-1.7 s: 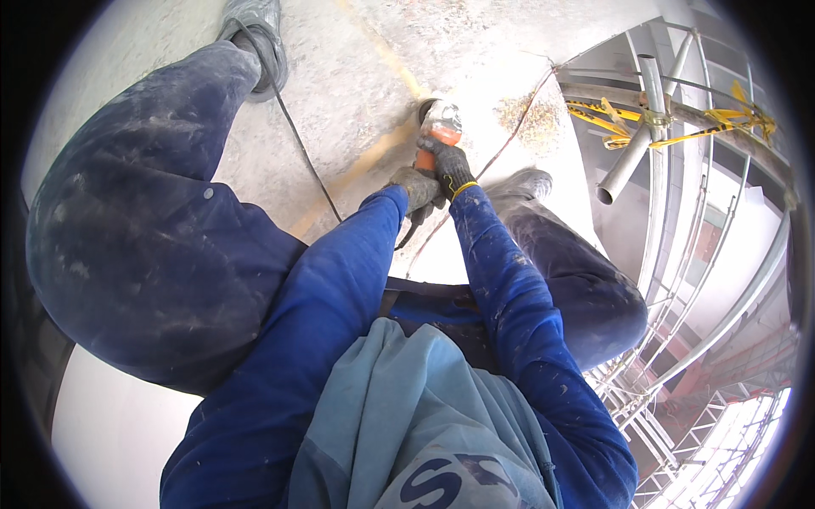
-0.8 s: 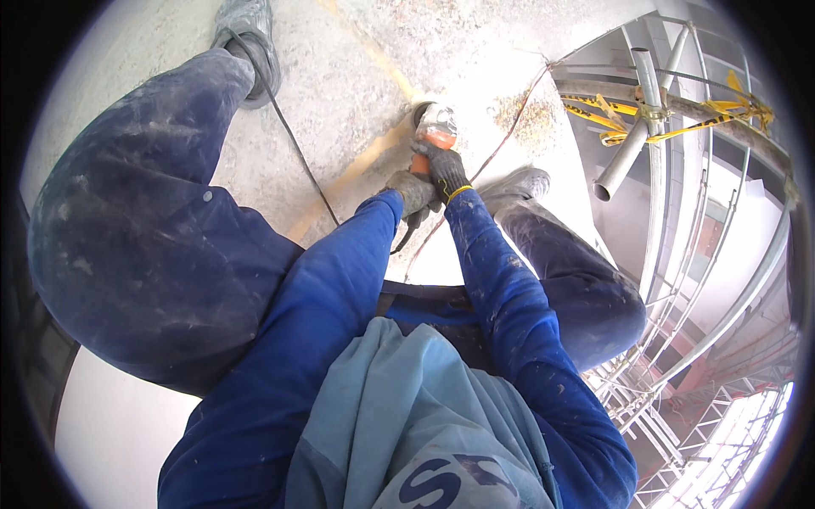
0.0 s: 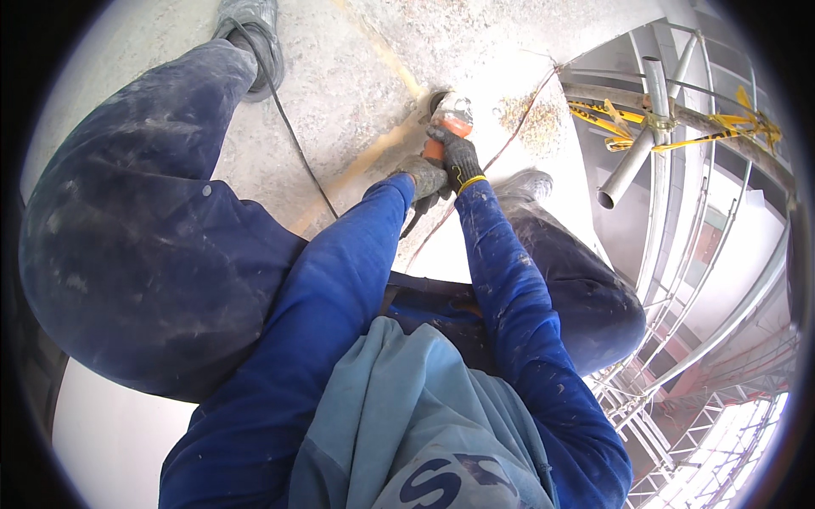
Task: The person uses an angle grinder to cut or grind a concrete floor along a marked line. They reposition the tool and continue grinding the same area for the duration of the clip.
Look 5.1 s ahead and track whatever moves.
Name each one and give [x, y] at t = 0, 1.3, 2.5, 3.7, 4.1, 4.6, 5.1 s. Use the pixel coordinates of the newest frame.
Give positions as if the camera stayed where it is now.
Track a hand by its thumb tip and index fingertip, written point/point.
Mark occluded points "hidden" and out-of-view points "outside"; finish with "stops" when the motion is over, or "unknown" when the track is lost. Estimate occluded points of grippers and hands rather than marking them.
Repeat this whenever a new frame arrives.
orange angle grinder: [446, 131] [431, 140] [440, 130] [448, 140] [438, 138] [450, 142] [475, 143]
left hand: [447, 189]/[442, 192] [439, 202]/[434, 205] [445, 190]/[440, 195] [444, 195]/[441, 200] [443, 197]/[438, 199] [445, 203]/[439, 205] [458, 206]/[448, 199]
right hand: [430, 127]/[433, 132] [408, 143]/[420, 147] [422, 131]/[428, 137] [430, 137]/[436, 142] [416, 140]/[427, 145] [433, 138]/[437, 146] [456, 133]/[457, 134]

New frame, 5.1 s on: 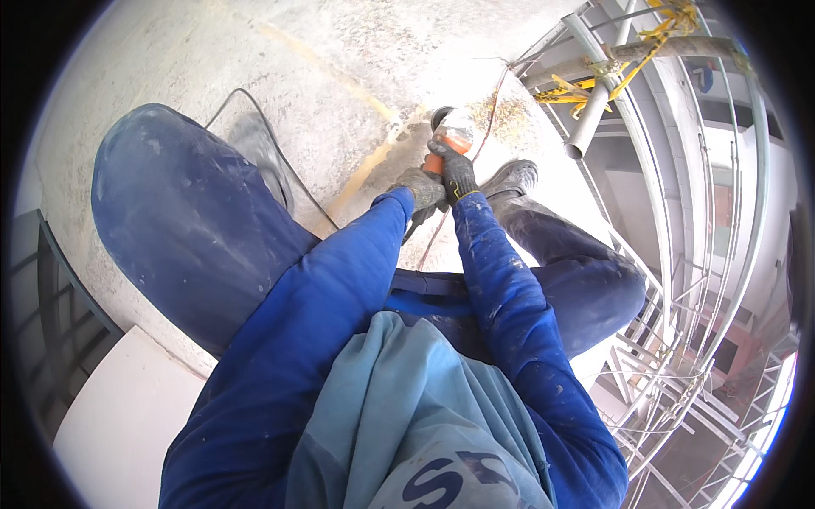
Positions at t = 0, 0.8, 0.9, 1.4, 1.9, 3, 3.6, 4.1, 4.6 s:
orange angle grinder: [448, 146] [446, 165] [444, 161] [427, 157] [430, 152] [431, 160] [429, 153] stops
right hand: [430, 142]/[435, 146] [433, 163]/[437, 163] [433, 163]/[436, 163] [410, 158]/[419, 161] [413, 153]/[421, 154] [415, 160]/[424, 166] [409, 157]/[421, 159] [413, 149]/[423, 154] [411, 155]/[420, 160]

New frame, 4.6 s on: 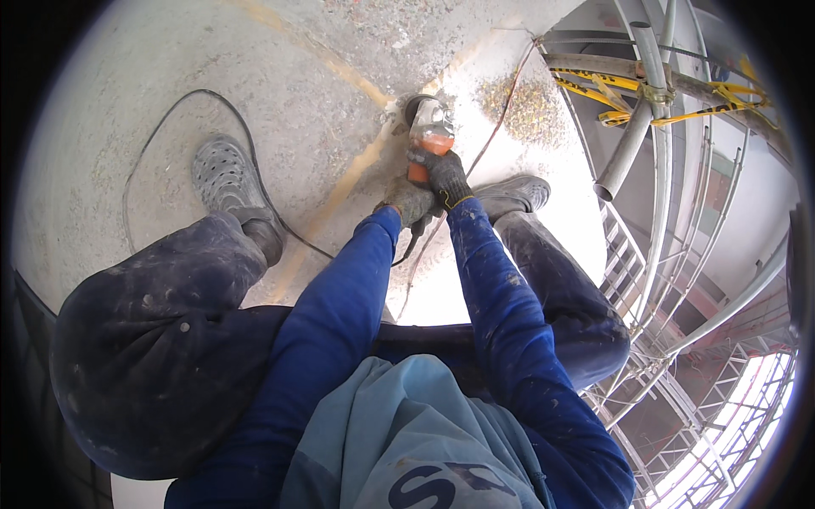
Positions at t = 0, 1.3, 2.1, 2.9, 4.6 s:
right hand: [408, 148]/[416, 147] [412, 153]/[424, 151] [410, 158]/[420, 155] [414, 155]/[425, 157] [428, 150]/[430, 155]

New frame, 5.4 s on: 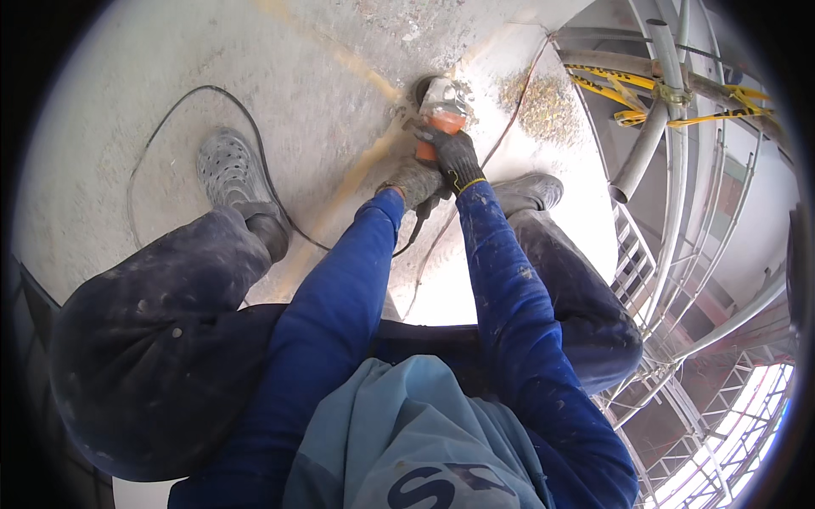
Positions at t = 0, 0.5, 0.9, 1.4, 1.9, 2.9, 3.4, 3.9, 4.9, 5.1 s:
orange angle grinder: [439, 125] [445, 124] [446, 126] [446, 115] [486, 140] [452, 122] [446, 135] [449, 121] [444, 122] [450, 109]
left hand: [451, 188]/[444, 191] [453, 186]/[445, 189] [452, 187]/[444, 189] [452, 179]/[444, 179] [473, 200]/[464, 193] [461, 185]/[453, 186] [456, 194]/[449, 195] [461, 184]/[452, 186] [453, 192]/[445, 191] [457, 172]/[450, 171]
right hand: [415, 136]/[428, 133] [422, 128]/[433, 128] [425, 127]/[433, 129] [426, 118]/[433, 121] [468, 140]/[471, 138] [429, 126]/[440, 126] [424, 139]/[436, 139] [425, 127]/[437, 127] [421, 128]/[433, 129] [427, 114]/[437, 116]

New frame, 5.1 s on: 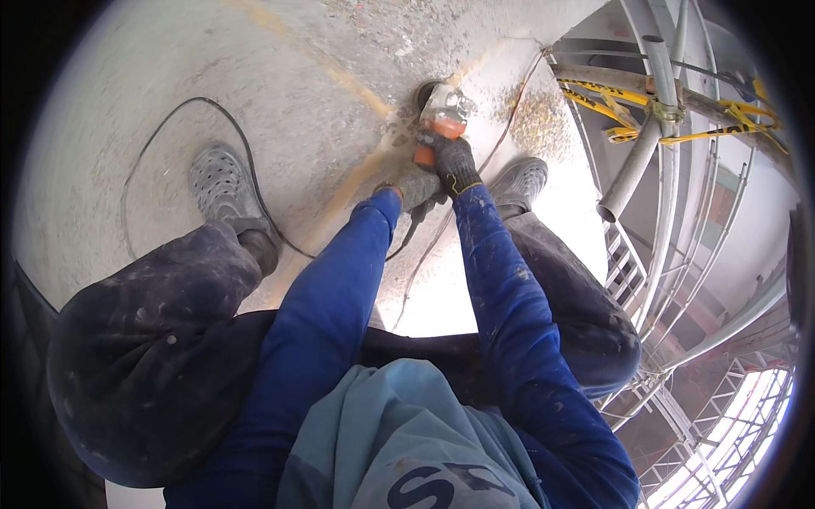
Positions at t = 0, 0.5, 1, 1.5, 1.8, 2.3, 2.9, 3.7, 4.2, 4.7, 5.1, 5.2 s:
orange angle grinder: [441, 129] [427, 145] [430, 144] [439, 134] [437, 146] [449, 116] [438, 126] [448, 115] [461, 106] [444, 120] [431, 137] [429, 146]
left hand: [446, 192]/[438, 192] [435, 210]/[428, 211] [437, 208]/[428, 212] [443, 199]/[435, 199] [443, 210]/[435, 210] [454, 183]/[445, 186] [443, 192]/[434, 196] [448, 182]/[440, 182] [459, 171]/[451, 169] [442, 183]/[438, 187] [434, 199]/[428, 204] [437, 208]/[426, 214]
right hand: [417, 133]/[428, 135] [403, 149]/[413, 146] [408, 148]/[417, 147] [416, 139]/[428, 139] [414, 150]/[423, 151] [429, 118]/[436, 124] [415, 131]/[423, 135] [427, 119]/[436, 125] [439, 106]/[446, 114] [422, 121]/[431, 129] [411, 142]/[420, 146] [406, 152]/[416, 154]

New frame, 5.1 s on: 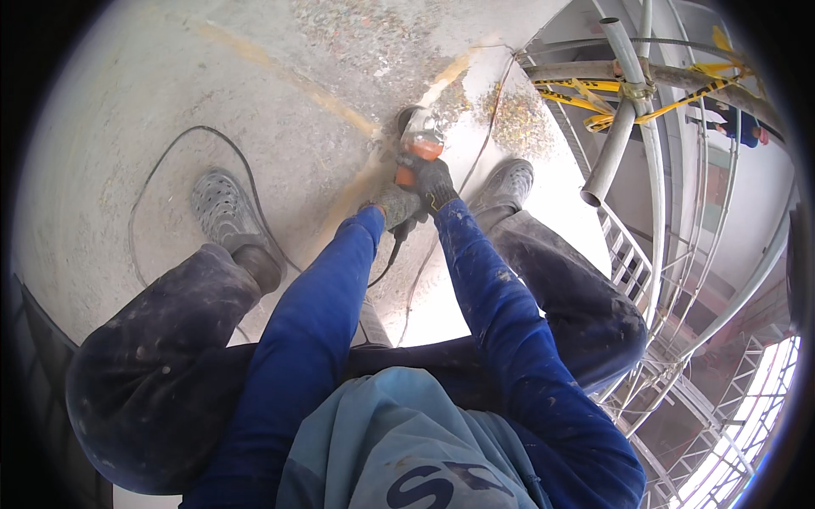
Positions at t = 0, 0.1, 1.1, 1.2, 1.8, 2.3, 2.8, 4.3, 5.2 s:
orange angle grinder: [416, 150] [415, 160] [436, 129] [435, 132] [409, 154] [428, 134] [440, 126] [441, 119] [412, 156]
left hand: [425, 210]/[420, 215] [428, 218]/[420, 225] [436, 192]/[431, 196] [437, 195]/[428, 197] [416, 214]/[409, 221] [432, 195]/[427, 201] [443, 187]/[436, 192] [444, 184]/[439, 186] [424, 216]/[417, 223]
right hand: [397, 157]/[407, 161] [394, 168]/[405, 169] [415, 131]/[423, 138] [415, 131]/[419, 139] [387, 161]/[398, 165] [405, 143]/[415, 145] [420, 128]/[426, 133] [419, 122]/[426, 130] [391, 164]/[404, 168]

